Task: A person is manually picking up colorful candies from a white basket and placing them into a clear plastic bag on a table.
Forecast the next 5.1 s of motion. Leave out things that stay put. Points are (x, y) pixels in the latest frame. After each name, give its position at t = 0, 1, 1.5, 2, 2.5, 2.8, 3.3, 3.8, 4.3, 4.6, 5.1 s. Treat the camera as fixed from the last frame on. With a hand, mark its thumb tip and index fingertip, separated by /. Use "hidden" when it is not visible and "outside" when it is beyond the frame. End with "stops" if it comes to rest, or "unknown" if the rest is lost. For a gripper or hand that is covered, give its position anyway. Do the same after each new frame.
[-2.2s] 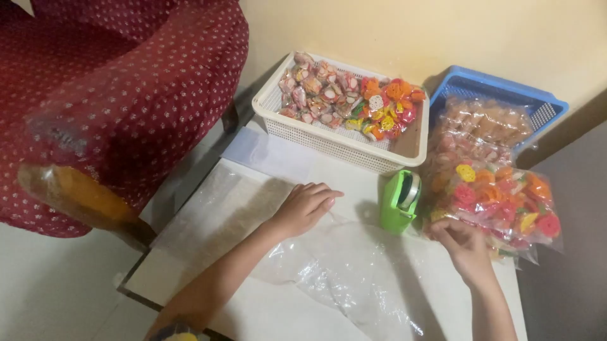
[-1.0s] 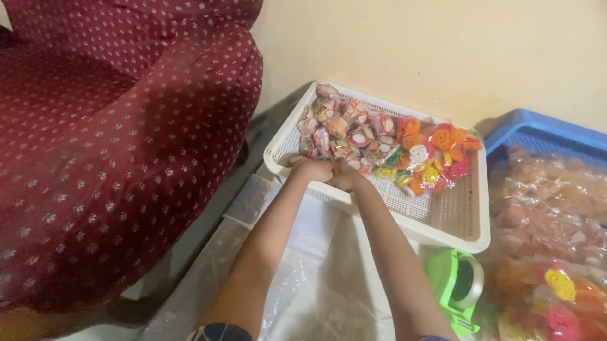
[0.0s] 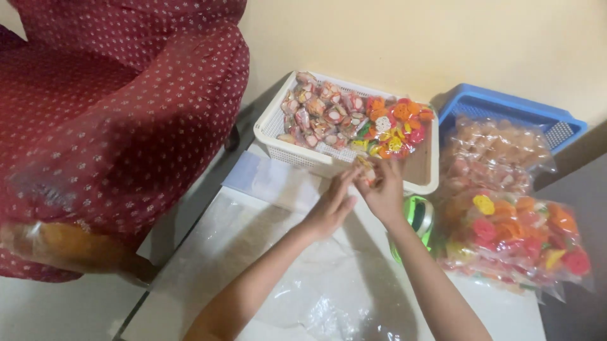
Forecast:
clear plastic bag: (337, 298) (360, 309) (358, 304) (367, 309) (310, 241) (310, 241) (310, 241) (310, 241) (366, 293) stops
pink and white candy packet: (365, 170) (432, 322) (398, 296) (367, 286) (338, 277) (338, 277) (338, 277) (338, 277) (343, 265) hidden hidden
pink and white candy packet: hidden hidden hidden hidden hidden hidden hidden (355, 130) (475, 311) (454, 329) (373, 321)
left hand: (357, 191)/(363, 168) (393, 332)/(410, 299) (389, 320)/(405, 289) (392, 282)/(398, 255) (315, 144)/(320, 142) (295, 131)/(298, 129) (302, 135)/(304, 130) (344, 139)/(352, 121) (362, 331)/(372, 279) (357, 319)/(368, 282) (359, 315)/(367, 279)
right hand: (358, 180)/(366, 159) (444, 336)/(456, 315) (402, 312)/(400, 294) (481, 267)/(477, 260) (357, 163)/(354, 160) (307, 145)/(309, 140) (294, 152)/(300, 147) (347, 135)/(354, 128) (480, 327)/(463, 319) (452, 328)/(446, 331) (381, 328)/(368, 294)

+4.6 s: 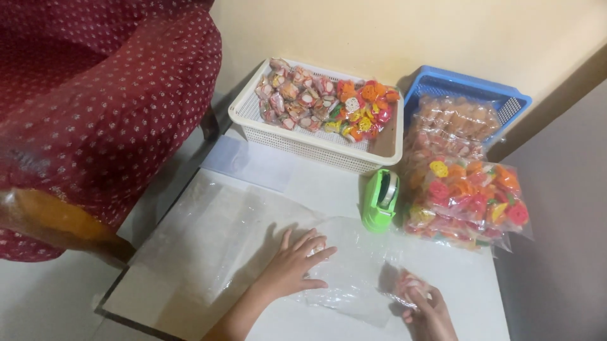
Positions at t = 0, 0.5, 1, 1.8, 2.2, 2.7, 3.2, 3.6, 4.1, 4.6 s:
clear plastic bag: (332, 265) (333, 266) (337, 271) (289, 225) (289, 225) (289, 225) (289, 225) (350, 267) (335, 268) (344, 268)
pink and white candy packet: hidden hidden hidden (311, 250) (311, 250) (311, 250) (311, 250) (313, 243) (309, 243) (280, 227)
pink and white candy packet: (410, 287) (336, 282) (316, 288) hidden hidden hidden (318, 273) (325, 282) (325, 282) (313, 284)
pink and white candy packet: hidden hidden hidden hidden hidden (293, 122) (330, 168) (457, 274) (378, 273) (324, 245)
left hand: (325, 286)/(334, 252) (326, 282)/(333, 250) (329, 269)/(338, 243) (289, 132)/(293, 130) (278, 130)/(272, 124) (292, 130)/(286, 113) (329, 190)/(318, 150) (339, 309)/(354, 258) (338, 297)/(350, 253) (325, 248)/(333, 222)
right hand: (409, 288)/(404, 291) (342, 288)/(334, 262) (399, 291)/(390, 277) (316, 157)/(318, 160) (278, 134)/(282, 131) (303, 116)/(307, 109) (330, 157)/(329, 149) (473, 268)/(480, 275) (382, 258)/(383, 283) (425, 265)/(419, 263)

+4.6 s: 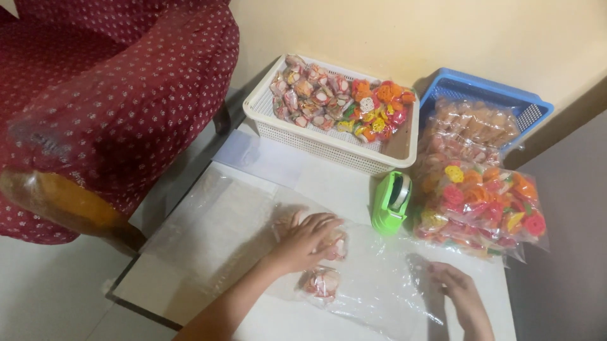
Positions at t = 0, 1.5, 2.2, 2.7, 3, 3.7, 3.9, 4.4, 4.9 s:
clear plastic bag: (351, 268) (303, 221) (342, 257) (349, 263) (341, 261) (337, 265) (335, 257) (338, 257) (340, 261)
pink and white candy packet: (333, 244) hidden hidden (328, 234) (327, 233) (328, 234) (322, 228) stops
pink and white candy packet: hidden (327, 117) (438, 211) (416, 304) (384, 280) (359, 273) (354, 254) stops
left hand: (334, 247)/(344, 222) (319, 116)/(326, 110) (348, 281)/(366, 238) (353, 276)/(365, 246) (353, 270)/(364, 247) (354, 267)/(367, 252) (353, 267)/(367, 250) (352, 269)/(367, 253) (356, 273)/(371, 257)
right hand: (434, 271)/(428, 268) (328, 123)/(331, 106) (439, 218)/(443, 199) (427, 290)/(426, 300) (392, 268)/(397, 282) (377, 294)/(379, 309) (370, 292)/(361, 265) (403, 281)/(430, 247) (395, 292)/(377, 271)

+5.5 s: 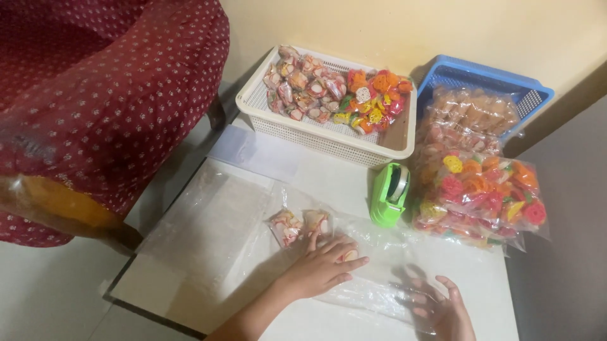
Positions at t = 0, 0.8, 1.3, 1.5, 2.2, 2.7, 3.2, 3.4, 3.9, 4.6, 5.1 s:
clear plastic bag: (337, 260) (351, 265) (309, 218) (309, 218) (309, 218) (309, 218) (309, 218) (309, 218) (336, 259) (345, 258) (342, 257)
pink and white candy packet: hidden hidden hidden hidden hidden hidden hidden (326, 112) (416, 212) (454, 327) (409, 297)
left hand: (349, 275)/(367, 260) (352, 267)/(367, 251) (318, 183)/(329, 176) (315, 152)/(322, 147) (305, 134)/(309, 135) (307, 127)/(312, 131) (303, 109)/(309, 110) (300, 98)/(306, 96) (370, 262)/(381, 245) (383, 281)/(392, 281) (388, 286)/(411, 285)
right hand: (453, 288)/(436, 279) (470, 246)/(470, 249) (425, 203)/(419, 205) (376, 171)/(372, 170) (313, 118)/(316, 117) (310, 131)/(310, 122) (315, 143)/(317, 135) (315, 117)/(321, 107) (433, 217)/(431, 192) (434, 313)/(447, 320) (411, 286)/(413, 287)

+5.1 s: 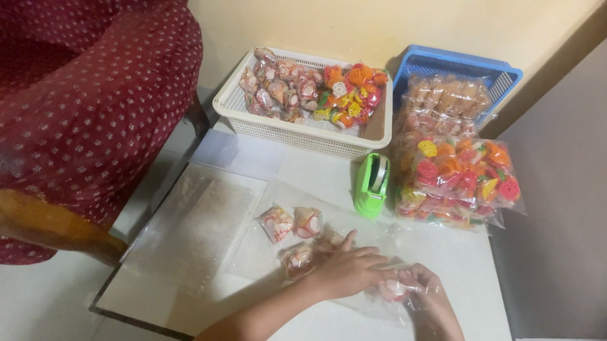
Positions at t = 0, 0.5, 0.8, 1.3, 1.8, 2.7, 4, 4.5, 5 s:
pink and white candy packet: (276, 224) (276, 224) (276, 224) (276, 224) (276, 224) (276, 224) (276, 224) (274, 222) (304, 209)
pink and white candy packet: (306, 223) (306, 223) (306, 223) (306, 223) (306, 223) (306, 223) (306, 223) (308, 220) (325, 211)
pink and white candy packet: (328, 242) (329, 242) (329, 242) (329, 242) (330, 243) (330, 243) (334, 242) (330, 248) (336, 260)
pink and white candy packet: (396, 287) (452, 295) (421, 290) (450, 305) (423, 301) (444, 325) hidden (329, 279) (311, 275)
left hand: (374, 278)/(396, 275) (379, 283)/(393, 272) (381, 281)/(397, 273) (380, 283)/(397, 273) (381, 285)/(394, 277) (381, 286)/(394, 278) (384, 291)/(397, 286) (317, 223)/(319, 206) (344, 236)/(354, 227)
right hand: (397, 276)/(399, 277) (469, 284)/(476, 295) (438, 285)/(440, 288) (469, 300)/(469, 304) (439, 294)/(447, 300) (461, 320)/(446, 309) (374, 318)/(370, 302) (344, 294)/(338, 243) (316, 290)/(337, 254)

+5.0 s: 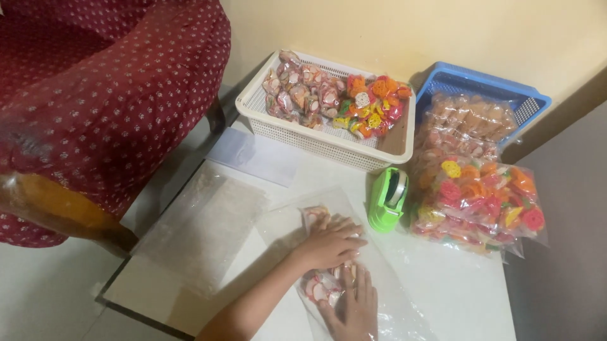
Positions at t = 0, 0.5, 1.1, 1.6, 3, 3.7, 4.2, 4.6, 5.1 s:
pink and white candy packet: (317, 218) (321, 218) (345, 227) (341, 224) (341, 224) (341, 224) (342, 219) (312, 222) (308, 220)
pink and white candy packet: (305, 262) (304, 251) (317, 248) (306, 250) (296, 221) (293, 211) (294, 210) (294, 211) hidden
pink and white candy packet: (345, 225) (328, 246) stops
pink and white candy packet: (345, 273) hidden hidden hidden (331, 284) stops
pink and white candy packet: (323, 288) (297, 292) (289, 294) stops
left hand: (356, 250)/(366, 241) (279, 208)/(276, 197) (288, 204)/(285, 192) (289, 206)/(289, 196) (304, 211)/(278, 191) (301, 211)/(287, 189) (299, 213)/(292, 189) (299, 212)/(300, 197) (308, 213)/(316, 210)
right hand: (321, 301)/(346, 267) (314, 260)/(318, 233) (318, 249)/(331, 229) (300, 249)/(310, 230) (296, 237)/(297, 220) (295, 239)/(299, 220) (314, 232)/(322, 219) (314, 237)/(312, 220) (293, 224)/(296, 215)

